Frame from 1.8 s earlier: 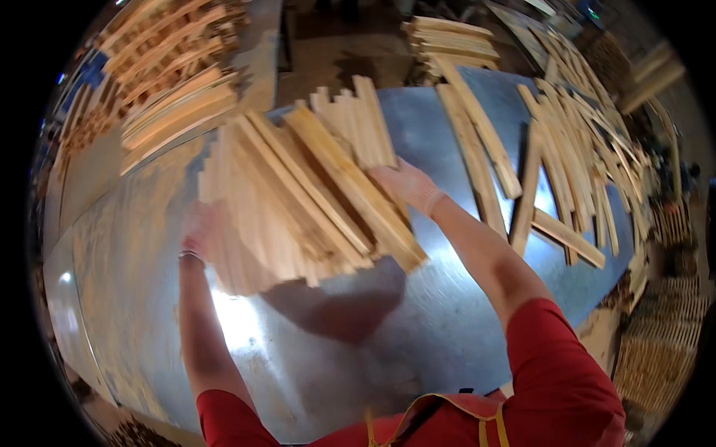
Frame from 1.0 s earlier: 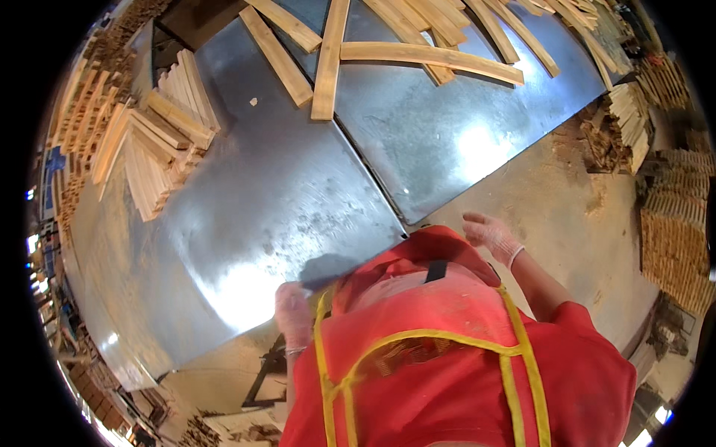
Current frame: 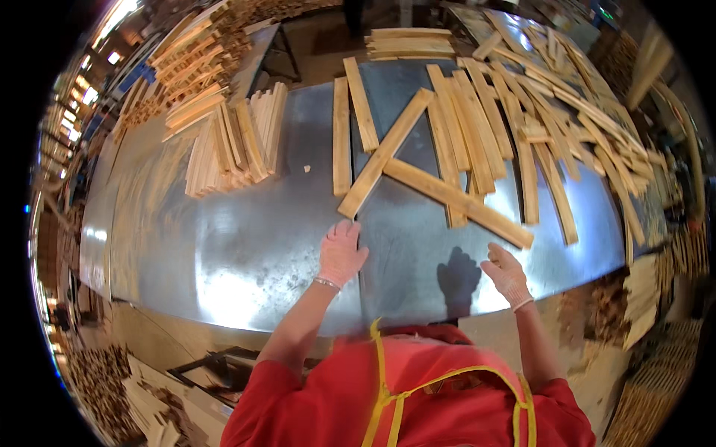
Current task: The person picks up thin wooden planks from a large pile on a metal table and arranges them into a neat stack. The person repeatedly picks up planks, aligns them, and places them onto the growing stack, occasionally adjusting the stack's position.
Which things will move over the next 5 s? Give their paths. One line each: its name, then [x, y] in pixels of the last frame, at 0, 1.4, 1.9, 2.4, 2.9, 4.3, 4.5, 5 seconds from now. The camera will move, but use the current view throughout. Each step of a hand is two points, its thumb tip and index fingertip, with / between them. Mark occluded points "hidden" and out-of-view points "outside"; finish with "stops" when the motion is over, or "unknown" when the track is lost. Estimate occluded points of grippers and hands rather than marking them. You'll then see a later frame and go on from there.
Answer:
stack of aligned wooden planks: hidden hidden hidden [404, 181] [394, 195] [405, 191] [406, 193] [400, 200]
thin wooden plank: [341, 134] [338, 123] [353, 105] hidden hidden hidden hidden hidden
thin wooden plank: [386, 151] [443, 145] [446, 143] hidden hidden hidden hidden hidden
thin wooden plank: [459, 201] [462, 191] [469, 190] hidden hidden hidden hidden hidden
thin wooden plank: hidden hidden hidden hidden [468, 125] [473, 142] [450, 197] [420, 203]
left hand: [364, 252]/[357, 228] [348, 164]/[333, 153] [371, 140]/[358, 135] [412, 257]/[380, 231] [407, 248]/[378, 220] [432, 247]/[404, 220] [437, 249]/[407, 221] [427, 255]/[399, 229]
right hand: [482, 265]/[489, 248] [460, 201]/[474, 178] [463, 199]/[479, 178] [403, 236]/[410, 229] [453, 221]/[463, 191] [475, 201]/[485, 178] [456, 278]/[456, 254] [450, 181]/[456, 157]

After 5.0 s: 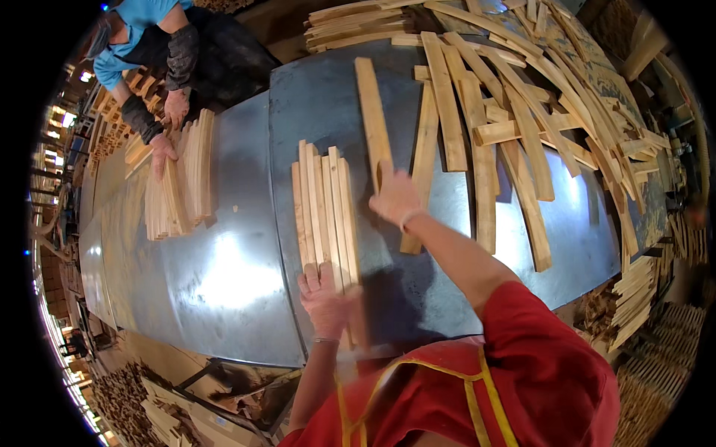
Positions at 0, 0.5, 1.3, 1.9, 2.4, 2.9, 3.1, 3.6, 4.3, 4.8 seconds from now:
stack of aligned wooden planks: [326, 229] [326, 228] [335, 236] [330, 239] [329, 244] [345, 239] [345, 236] [349, 246] [368, 249] [398, 249]
thin wooden plank: [374, 123] [357, 231] hidden hidden hidden hidden hidden hidden hidden hidden
thin wooden plank: [444, 101] [454, 84] [400, 219] hidden hidden hidden hidden hidden hidden hidden
thin wooden plank: [482, 168] [482, 168] [482, 168] [414, 231] hidden hidden hidden hidden hidden hidden
thin wooden plank: hidden hidden hidden [479, 120] [460, 129] [388, 229] hidden hidden hidden hidden
thin wooden plank: hidden hidden hidden [533, 143] [533, 143] [530, 125] [521, 138] [414, 235] hidden hidden
left hand: [358, 286]/[326, 261] [361, 286]/[326, 257] [342, 271]/[308, 256] [318, 273]/[309, 275] [319, 272]/[309, 276] [327, 271]/[317, 271] [337, 270]/[311, 263] [432, 271]/[419, 246] [330, 306]/[320, 302] [378, 314]/[364, 302]
right hand: [380, 202]/[390, 168] [447, 127]/[454, 114] [397, 265]/[407, 232] [424, 297]/[429, 263] [465, 208]/[474, 183] [506, 171]/[513, 151] [512, 212]/[521, 181] [559, 125]/[550, 107] [416, 257]/[416, 234] [407, 198]/[396, 162]

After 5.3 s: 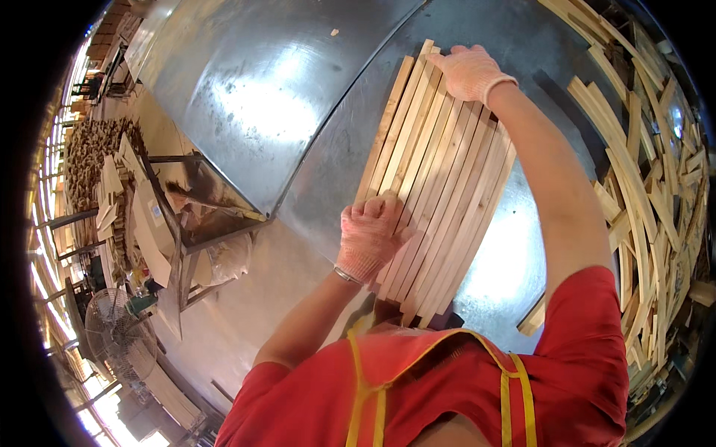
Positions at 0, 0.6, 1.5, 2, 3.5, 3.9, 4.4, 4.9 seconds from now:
stack of aligned wooden planks: [436, 184] [429, 181] [442, 182] [550, 12] [393, 193] [393, 193] [399, 201] [404, 203]
thin wooden plank: hidden [291, 101] [270, 123] stops
thin wooden plank: [593, 123] [538, 102] [505, 179] hidden hidden hidden hidden hidden
thin wooden plank: hidden hidden hidden hidden [581, 245] [502, 217] hidden hidden
thin wooden plank: hidden hidden hidden hidden [605, 217] [512, 234] [470, 219] hidden
left hand: [405, 229]/[392, 198] [279, 129]/[271, 110] [417, 170]/[387, 134] [394, 20]/outside [546, 300]/[540, 267] [460, 303]/[453, 285] [351, 268]/[359, 263] [363, 250]/[355, 215]
right hand: [460, 79]/[434, 55] [584, 164]/[590, 143] [484, 189]/[495, 182] [634, 127]/[651, 82] [597, 237]/[611, 217] [503, 246]/[497, 248] [444, 240]/[462, 218] [564, 180]/[582, 145]

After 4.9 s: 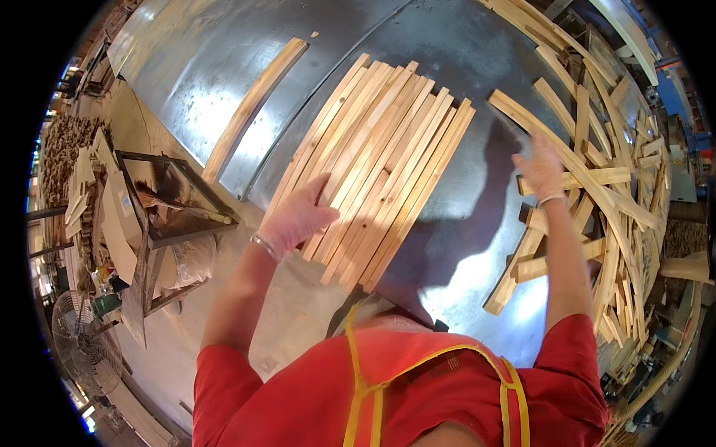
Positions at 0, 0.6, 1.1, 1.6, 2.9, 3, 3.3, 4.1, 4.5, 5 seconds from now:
thin wooden plank: hidden [504, 182] [434, 217] hidden hidden hidden hidden hidden hidden hidden
thin wooden plank: hidden hidden hidden hidden [452, 204] [448, 202] [457, 184] [376, 175] hidden hidden
thin wooden plank: hidden hidden hidden hidden [313, 158] [313, 156] [340, 151] [369, 143] hidden hidden
thin wooden plank: hidden hidden hidden hidden hidden hidden [557, 196] [557, 196] [558, 193] [420, 206]
left hand: [330, 211]/[323, 183] [358, 244]/[354, 216] [349, 240]/[345, 206] [429, 208]/[425, 186] [275, 204]/[290, 192] [287, 194]/[299, 179] [315, 224]/[316, 192] [354, 203]/[337, 169] [360, 206]/[344, 162] [363, 207]/[356, 163]
right hand: [517, 159]/[533, 128] [502, 219]/[511, 205] [431, 243]/[440, 231] [515, 144]/[499, 118] [442, 225]/[433, 212] [439, 223]/[427, 207] [422, 217]/[434, 200] [337, 246]/[358, 224] [535, 205]/[554, 194] [386, 246]/[412, 216]

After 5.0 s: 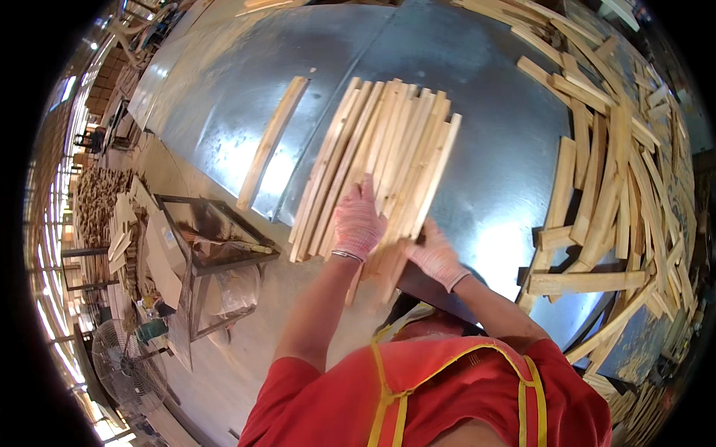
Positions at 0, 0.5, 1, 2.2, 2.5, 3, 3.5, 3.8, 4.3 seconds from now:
stack of aligned wooden planks: [375, 179] [347, 175] [345, 177] [341, 187] stops
thin wooden plank: [428, 201] [388, 196] hidden hidden hidden hidden hidden hidden hidden
thin wooden plank: hidden hidden hidden [476, 241] [386, 164] [334, 153] [280, 128] [297, 126] [272, 141]
thin wooden plank: hidden hidden hidden [564, 164] [564, 164] [538, 161] [448, 207] [407, 215] [386, 209]
left hand: [378, 212]/[364, 173] [311, 222]/[308, 188] [404, 245]/[407, 204] [405, 328]/[417, 291] [335, 264]/[337, 241] [294, 253]/[287, 229] [259, 184]/[256, 179] [272, 188]/[261, 178] [247, 200]/[235, 187]
right hand: [404, 244]/[427, 214] [358, 230]/[393, 215] [588, 232]/[607, 223] [492, 273]/[486, 270] [546, 229]/[555, 212] [547, 177]/[539, 147] [444, 187]/[461, 182] [399, 216]/[431, 189] [519, 169]/[537, 149]

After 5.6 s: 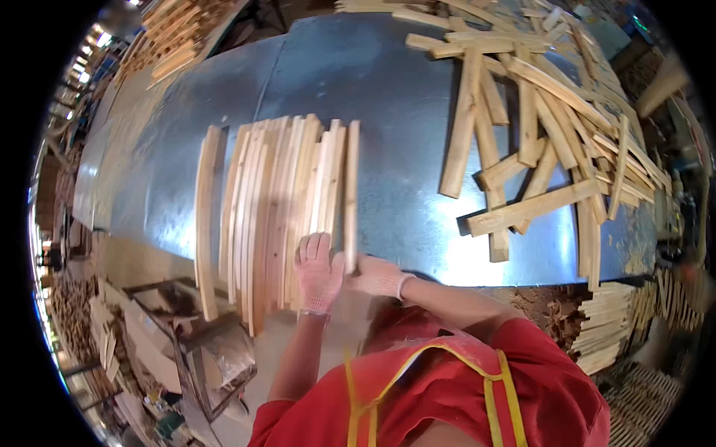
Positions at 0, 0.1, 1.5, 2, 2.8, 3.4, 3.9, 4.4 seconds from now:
stack of aligned wooden planks: [280, 212] [288, 213] [298, 211] [299, 219] [291, 216] [291, 216] [308, 209] [328, 209]
thin wooden plank: [462, 121] [462, 121] [407, 163] [370, 191] [369, 204] hidden hidden hidden
thin wooden plank: hidden hidden [495, 87] [495, 87] [500, 82] [405, 191] hidden hidden
thin wooden plank: [490, 168] [490, 168] [490, 168] [490, 168] [490, 168] [445, 195] hidden hidden
thin wooden plank: [512, 165] [512, 165] [512, 165] [512, 165] [512, 165] [512, 165] [524, 166] [498, 199]
left hand: [342, 256]/[325, 233] [346, 260]/[329, 235] [404, 237]/[398, 223] [366, 270]/[347, 245] [457, 252]/[442, 217] [399, 266]/[395, 247] [388, 284]/[373, 252] [451, 266]/[439, 235]
right hand: [352, 274]/[358, 256] [345, 275]/[351, 256] [473, 171]/[478, 139] [362, 257]/[364, 234] [491, 112]/[504, 96] [436, 193]/[442, 172] [494, 180]/[491, 165] [543, 153]/[555, 140]

